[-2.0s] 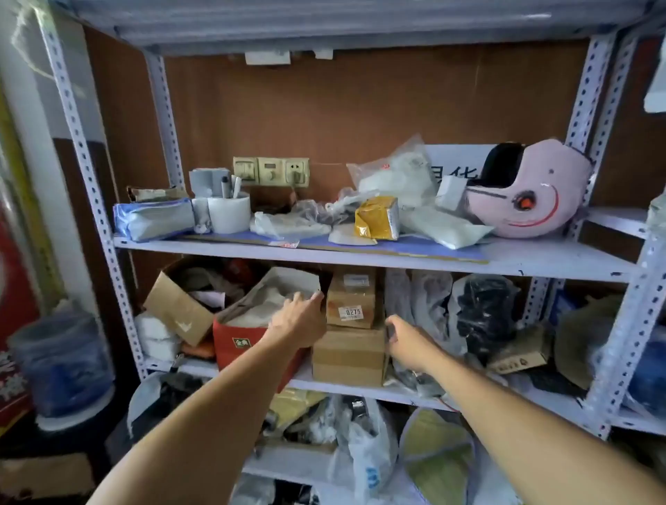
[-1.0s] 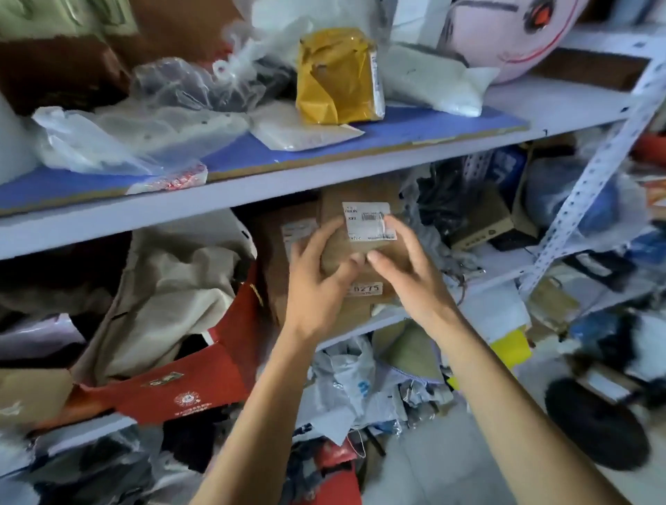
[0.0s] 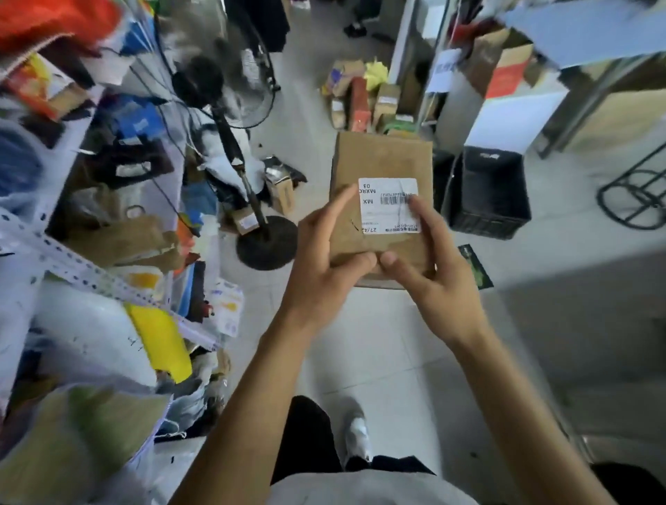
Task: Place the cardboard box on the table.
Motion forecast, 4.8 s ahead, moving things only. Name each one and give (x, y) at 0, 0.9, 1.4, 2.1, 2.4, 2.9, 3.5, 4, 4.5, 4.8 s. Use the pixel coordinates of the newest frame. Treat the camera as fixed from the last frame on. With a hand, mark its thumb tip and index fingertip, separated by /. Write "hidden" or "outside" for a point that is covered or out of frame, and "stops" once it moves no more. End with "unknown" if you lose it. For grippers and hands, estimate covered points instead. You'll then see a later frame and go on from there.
small sealed cardboard box with white label: (382, 206) (572, 127) outside outside outside outside outside outside outside outside
left hand: (373, 256)/(357, 188) (528, 167)/(559, 123) outside outside outside outside outside outside outside outside
right hand: (384, 255)/(408, 198) (542, 168)/(592, 146) outside outside outside outside outside outside outside outside

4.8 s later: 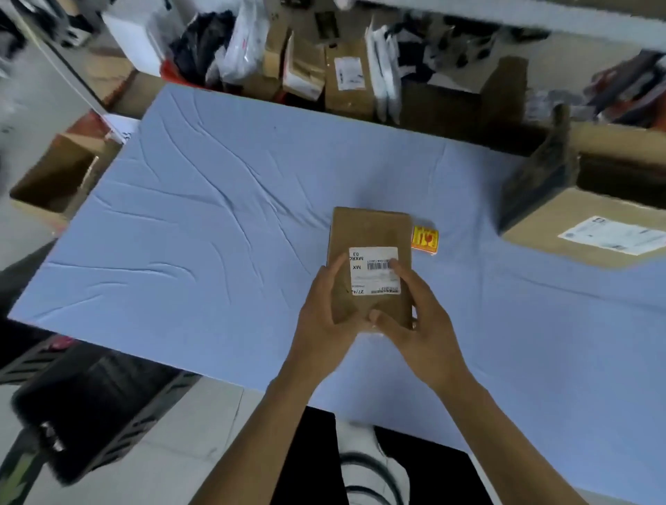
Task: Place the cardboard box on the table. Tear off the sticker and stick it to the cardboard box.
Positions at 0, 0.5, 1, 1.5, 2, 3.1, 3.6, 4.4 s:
small sealed cardboard box with white label: (371, 268) (368, 293) (353, 271) (343, 259) (329, 256) stops
yellow and red sticker: (425, 238) (425, 238) (425, 238) (425, 238) (425, 238) (450, 252) (370, 340) (381, 332)
left hand: (371, 307)/(353, 252) (402, 350)/(360, 313) (326, 321)/(326, 268) (295, 302)/(282, 267) (432, 302)/(435, 285) (420, 261)/(418, 253) (371, 338)/(370, 349) (376, 345)/(378, 345)
right hand: (373, 311)/(391, 261) (374, 329)/(394, 282) (377, 296)/(382, 255) (392, 296)/(396, 250) (455, 294)/(453, 273) (454, 262)/(453, 266) (386, 333)/(384, 341) (386, 346)/(379, 357)

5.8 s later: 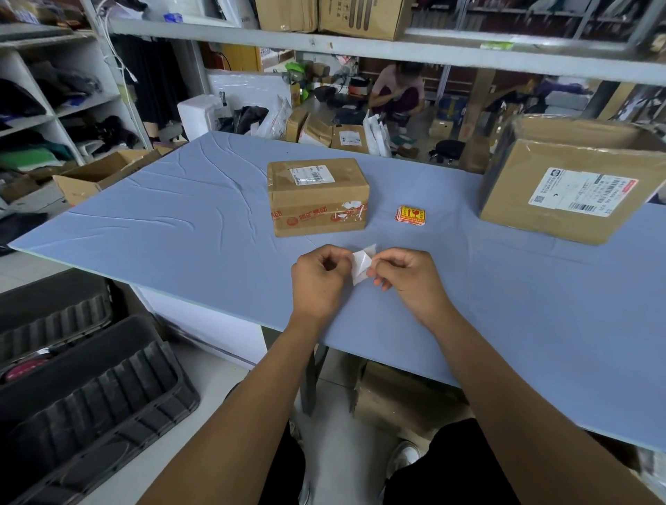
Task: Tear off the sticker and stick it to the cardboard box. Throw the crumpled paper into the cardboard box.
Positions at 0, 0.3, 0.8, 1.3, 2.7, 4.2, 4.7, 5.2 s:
yellow and red sticker: (366, 262) (397, 259) (358, 246) (354, 261) (345, 210) (344, 212) (348, 223) (348, 223)
white sticker backing paper: (359, 268) (361, 257) hidden hidden (360, 272) (360, 272) (360, 272) (368, 285)
left hand: (342, 259)/(355, 260) (335, 259)/(348, 259) (336, 262)/(346, 263) (341, 247)/(340, 236) (334, 201)/(318, 206) (341, 212)/(293, 171) (320, 251)/(306, 220) (351, 275)/(366, 277)
right hand: (377, 265)/(368, 268) (422, 264)/(416, 272) (347, 267)/(351, 269) (365, 259)/(364, 262) (351, 201)/(356, 176) (348, 208)/(358, 177) (363, 257)/(369, 249) (372, 292)/(370, 287)

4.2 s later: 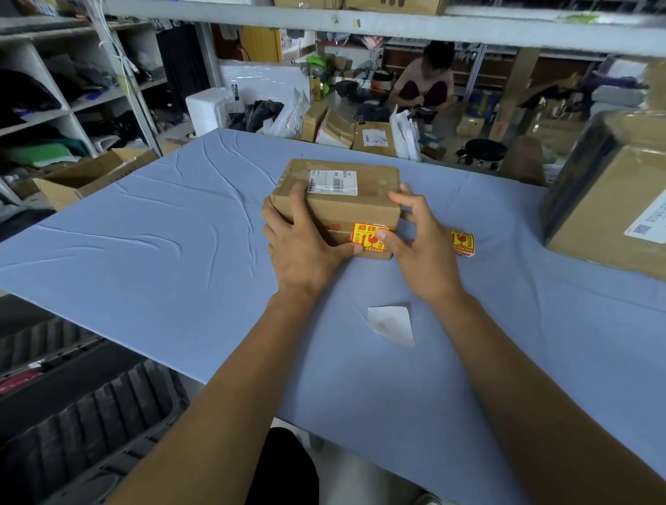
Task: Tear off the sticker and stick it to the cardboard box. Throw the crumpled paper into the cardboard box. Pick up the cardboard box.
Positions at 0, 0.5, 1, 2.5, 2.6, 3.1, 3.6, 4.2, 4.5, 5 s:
small sealed cardboard box with white label: (337, 204) (339, 222) (339, 222) (339, 222) (339, 222) (339, 222) (339, 222) (339, 222) (342, 220) (508, 265)
yellow and red sticker: (369, 237) (376, 257) (376, 257) (376, 257) (376, 257) (376, 257) (376, 257) (376, 257) (375, 259) (551, 321)
white sticker backing paper: (391, 324) (391, 324) (402, 351) (414, 351) (413, 348) (635, 229) hidden hidden hidden hidden
left hand: (367, 240)/(305, 184) (337, 298)/(320, 254) (380, 342)/(402, 346) (414, 364)/(422, 363) (419, 363)/(416, 364) (651, 225)/(634, 231) outside (389, 209)/(361, 188) (299, 245)/(311, 189) (449, 286)/(471, 210)
right hand: (376, 235)/(391, 194) (397, 309)/(403, 295) (411, 370)/(408, 366) (419, 357)/(419, 359) (428, 358)/(420, 364) outside outside (497, 209)/(493, 218) (384, 245)/(393, 191) (589, 292)/(592, 242)

